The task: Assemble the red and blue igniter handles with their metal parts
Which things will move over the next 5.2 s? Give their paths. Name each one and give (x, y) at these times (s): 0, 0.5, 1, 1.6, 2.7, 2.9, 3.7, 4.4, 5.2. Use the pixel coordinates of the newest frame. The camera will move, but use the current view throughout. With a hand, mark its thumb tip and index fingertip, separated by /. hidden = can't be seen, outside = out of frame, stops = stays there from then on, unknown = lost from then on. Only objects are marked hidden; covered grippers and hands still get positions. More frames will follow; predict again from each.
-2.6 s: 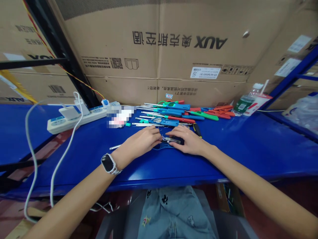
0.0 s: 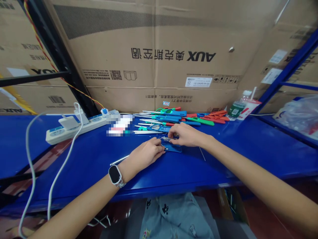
metal igniter rod with fuel tank: (163, 140) (165, 145) (166, 144) (168, 145) (168, 145) (168, 145) (167, 145) (166, 145) (152, 144)
blue handle lower half-shell: (168, 148) (171, 149) (172, 149) (175, 149) (173, 149) (173, 149) (171, 148) (171, 149) (155, 149)
left hand: (165, 151)/(164, 154) (165, 150)/(165, 145) (167, 151)/(166, 143) (166, 151)/(169, 144) (167, 150)/(170, 140) (167, 150)/(170, 142) (167, 151)/(170, 140) (166, 152)/(166, 141) (148, 146)/(153, 145)
right hand: (171, 142)/(170, 141) (173, 148)/(171, 146) (174, 146)/(172, 144) (176, 147)/(172, 145) (176, 147)/(171, 146) (176, 146)/(171, 146) (176, 147)/(172, 147) (172, 153)/(167, 142) (158, 145)/(157, 147)

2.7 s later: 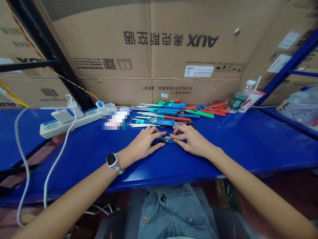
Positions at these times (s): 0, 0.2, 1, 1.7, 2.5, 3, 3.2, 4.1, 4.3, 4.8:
metal igniter rod with fuel tank: (165, 138) (165, 138) (164, 138) (163, 138) (149, 137) (151, 137) (152, 138) (157, 139) stops
blue handle lower half-shell: (168, 141) (169, 141) (168, 141) (166, 141) (153, 142) (155, 142) (156, 142) stops
left hand: (164, 143)/(168, 133) (164, 144)/(168, 135) (164, 144)/(167, 134) (163, 145)/(163, 134) (145, 139)/(151, 138) (145, 136)/(150, 140) (145, 137)/(150, 140) (154, 138)/(154, 142) stops
right hand: (173, 140)/(168, 139) (174, 139)/(169, 139) (173, 140)/(170, 140) (169, 147)/(165, 135) (155, 138)/(154, 140) (157, 138)/(154, 139) (158, 137)/(156, 139) (160, 139)/(157, 140) (160, 137)/(158, 139) (160, 138)/(160, 140)

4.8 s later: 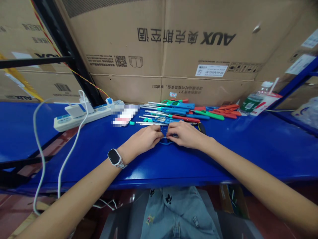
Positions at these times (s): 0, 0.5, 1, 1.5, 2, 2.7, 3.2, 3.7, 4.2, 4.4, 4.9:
blue handle lower half-shell: (167, 142) (167, 142) (168, 142) (168, 141) (168, 141) (170, 141) (169, 142) (168, 142) (167, 141) (168, 141) (175, 139)
left hand: (161, 137)/(161, 141) (161, 137)/(161, 141) (161, 137)/(161, 140) (156, 140)/(162, 140) (158, 141)/(161, 139) (159, 141)/(162, 140) (158, 142)/(163, 140) (152, 139)/(158, 137) (152, 139)/(156, 141) (153, 139)/(158, 141) (156, 137)/(158, 141)
right hand: (168, 137)/(168, 139) (170, 136)/(169, 139) (170, 136)/(169, 139) (173, 139)/(168, 141) (172, 144)/(168, 142) (171, 136)/(170, 138) (173, 139)/(170, 143) (173, 142)/(169, 143) (171, 142)/(170, 143) (172, 142)/(171, 143) (172, 126)/(170, 126)

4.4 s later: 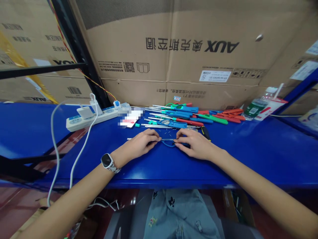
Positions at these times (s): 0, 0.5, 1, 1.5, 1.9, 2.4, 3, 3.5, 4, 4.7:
metal igniter rod with fuel tank: (165, 139) (167, 137) (168, 137) (179, 137) stops
blue handle lower half-shell: (172, 143) (179, 141) stops
left hand: (158, 141)/(162, 143) (161, 139)/(162, 143) (160, 140)/(166, 139) (152, 117)/(155, 119) (156, 119)/(158, 121) (156, 121)/(159, 122) (179, 132)/(183, 121) (175, 125)/(173, 127) (179, 132)/(178, 121) (176, 123)/(174, 126)
right hand: (176, 144)/(175, 145) (177, 129)/(174, 129) (173, 124)/(172, 121) (170, 118)/(168, 120) (171, 117)/(169, 118) (167, 117)/(166, 116) (175, 121)/(176, 120) (175, 124)/(174, 121) (178, 120)/(179, 122) (176, 128)/(177, 130)

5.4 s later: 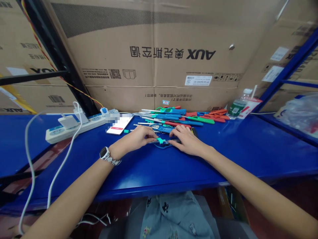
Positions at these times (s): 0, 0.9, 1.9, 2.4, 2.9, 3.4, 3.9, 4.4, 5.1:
left hand: (158, 140)/(160, 142) (160, 141)/(162, 144) (161, 142)/(162, 144) (159, 146)/(159, 148) (158, 143)/(158, 149) stops
right hand: (169, 141)/(170, 139) (169, 142)/(171, 141) (165, 143)/(167, 141) (165, 142)/(165, 140) (164, 142)/(163, 143) stops

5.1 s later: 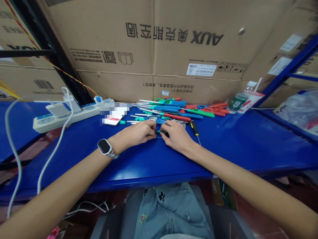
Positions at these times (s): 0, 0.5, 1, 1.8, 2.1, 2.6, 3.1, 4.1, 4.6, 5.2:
metal igniter rod with fuel tank: hidden (158, 134) (149, 132) (149, 132) (149, 132) (147, 132) (147, 132) (146, 132) (148, 125) (152, 114)
blue handle lower half-shell: (160, 137) (159, 137) (163, 135) (163, 135) (163, 135) (159, 138) (159, 138) (165, 139) (164, 138) (170, 126)
green plastic trigger: (162, 132) (159, 132) (162, 133) (162, 133) (162, 133) (161, 135) (160, 135) (163, 136) (162, 135) (167, 126)
blue handle cover half-shell: (161, 121) (161, 121) (160, 121) (163, 127) (162, 131) (162, 131) (162, 133) (167, 134) (166, 135) (171, 125)
left hand: (155, 136)/(154, 141) (155, 135)/(155, 140) (147, 121)/(150, 122) (149, 133)/(150, 133) (148, 133)/(151, 130) (151, 136)/(153, 130) (149, 134)/(154, 131) (163, 142)/(161, 134) (160, 142)/(162, 133) (151, 114)/(144, 120)
right hand: (161, 132)/(161, 133) (160, 135)/(161, 135) (159, 122)/(162, 120) (165, 134)/(159, 121) (164, 137)/(161, 129) (164, 139)/(162, 131) (163, 142)/(160, 133) (163, 140)/(161, 133) (162, 142)/(165, 136) (162, 132)/(165, 129)

